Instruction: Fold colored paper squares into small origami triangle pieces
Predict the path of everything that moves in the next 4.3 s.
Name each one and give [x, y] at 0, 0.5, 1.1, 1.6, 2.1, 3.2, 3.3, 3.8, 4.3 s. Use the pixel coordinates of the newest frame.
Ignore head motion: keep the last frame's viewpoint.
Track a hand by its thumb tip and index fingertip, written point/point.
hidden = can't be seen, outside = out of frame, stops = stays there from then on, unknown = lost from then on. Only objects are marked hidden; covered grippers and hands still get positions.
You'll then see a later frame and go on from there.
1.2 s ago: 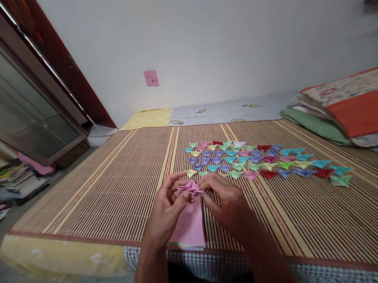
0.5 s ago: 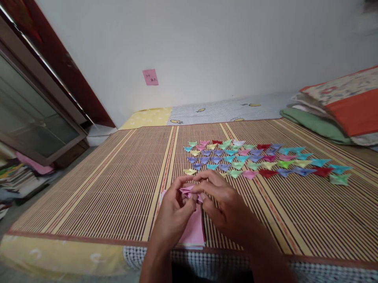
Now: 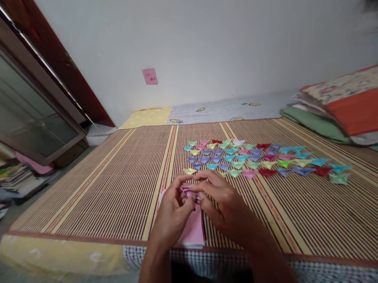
pink folded origami piece: [190, 193] [189, 193] [189, 191] [195, 190] [196, 190] [194, 194] [195, 194] [196, 191] [198, 190]
left hand: [198, 193]/[196, 179] [198, 195]/[195, 179] [198, 192]/[196, 178] [197, 187]/[201, 177] [195, 184]/[195, 190] [187, 194]/[190, 189] [188, 194]/[191, 193] [187, 188]/[186, 193] [187, 186]/[187, 191]
right hand: [201, 193]/[187, 193] [199, 194]/[186, 194] [199, 194]/[192, 201] [200, 190]/[199, 197] [201, 188]/[200, 196] [200, 193]/[199, 201] [199, 194]/[198, 202] [201, 190]/[200, 198] [201, 190]/[198, 192]

